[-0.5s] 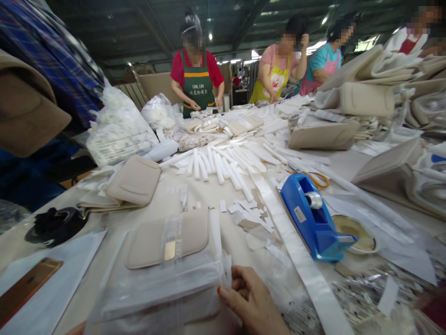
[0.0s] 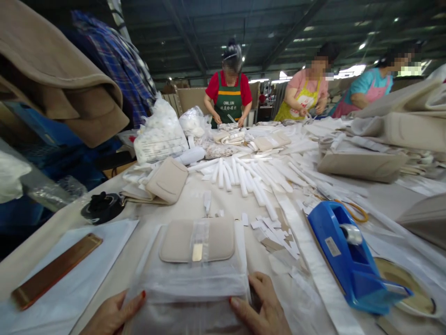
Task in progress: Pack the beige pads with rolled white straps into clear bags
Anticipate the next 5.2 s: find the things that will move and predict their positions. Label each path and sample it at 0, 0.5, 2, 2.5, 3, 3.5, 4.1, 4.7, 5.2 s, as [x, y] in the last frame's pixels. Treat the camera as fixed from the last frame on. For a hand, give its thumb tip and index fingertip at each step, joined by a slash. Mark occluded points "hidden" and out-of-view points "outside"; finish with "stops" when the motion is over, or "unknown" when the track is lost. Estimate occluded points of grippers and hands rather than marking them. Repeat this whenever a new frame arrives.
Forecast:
beige pad with rolled white straps: [193, 274] [194, 278] [206, 240] [205, 256] [202, 258] [202, 263] [203, 264] [202, 264] [206, 262]
right hand: [237, 298]/[238, 284] [233, 265]/[245, 280] [247, 220]/[236, 215] [252, 231]/[234, 227] outside/[190, 330] outside outside outside outside

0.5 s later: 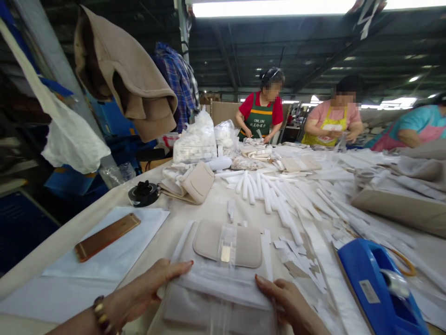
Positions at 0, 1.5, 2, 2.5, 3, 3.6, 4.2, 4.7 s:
beige pad with rolled white straps: [222, 277] [230, 245] [230, 260] [230, 260] [227, 265] [230, 267] [230, 265] [233, 265]
right hand: [259, 277]/[268, 296] [274, 236]/[263, 229] [277, 249]/[260, 239] outside/[218, 323] outside outside outside outside

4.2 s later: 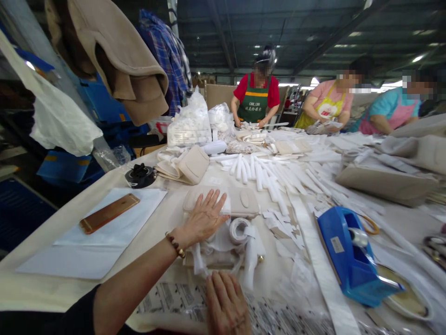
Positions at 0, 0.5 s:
left hand: [225, 217]/[225, 198] [233, 218]/[234, 202]

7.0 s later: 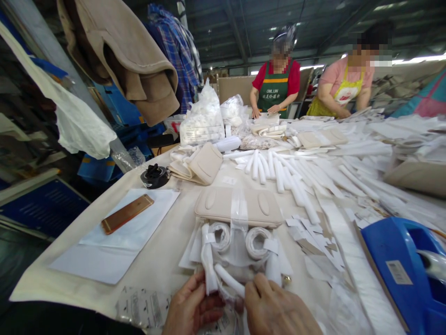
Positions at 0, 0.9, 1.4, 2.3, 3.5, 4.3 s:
beige pad with rolled white straps: [237, 235] [237, 237] [234, 240] [234, 242] [231, 247] [234, 244]
white foam tube: [231, 281] [253, 286] [256, 284] [255, 290] hidden hidden
left hand: [206, 279]/[208, 272] [243, 294]/[247, 296] [242, 293]/[245, 299] [243, 297]/[246, 306] [242, 311]/[240, 294] [241, 312]/[243, 309]
right hand: [261, 296]/[247, 305] [269, 287]/[258, 290] [279, 280]/[265, 284] [276, 333]/[268, 295] [242, 282]/[246, 296] [247, 289]/[251, 301]

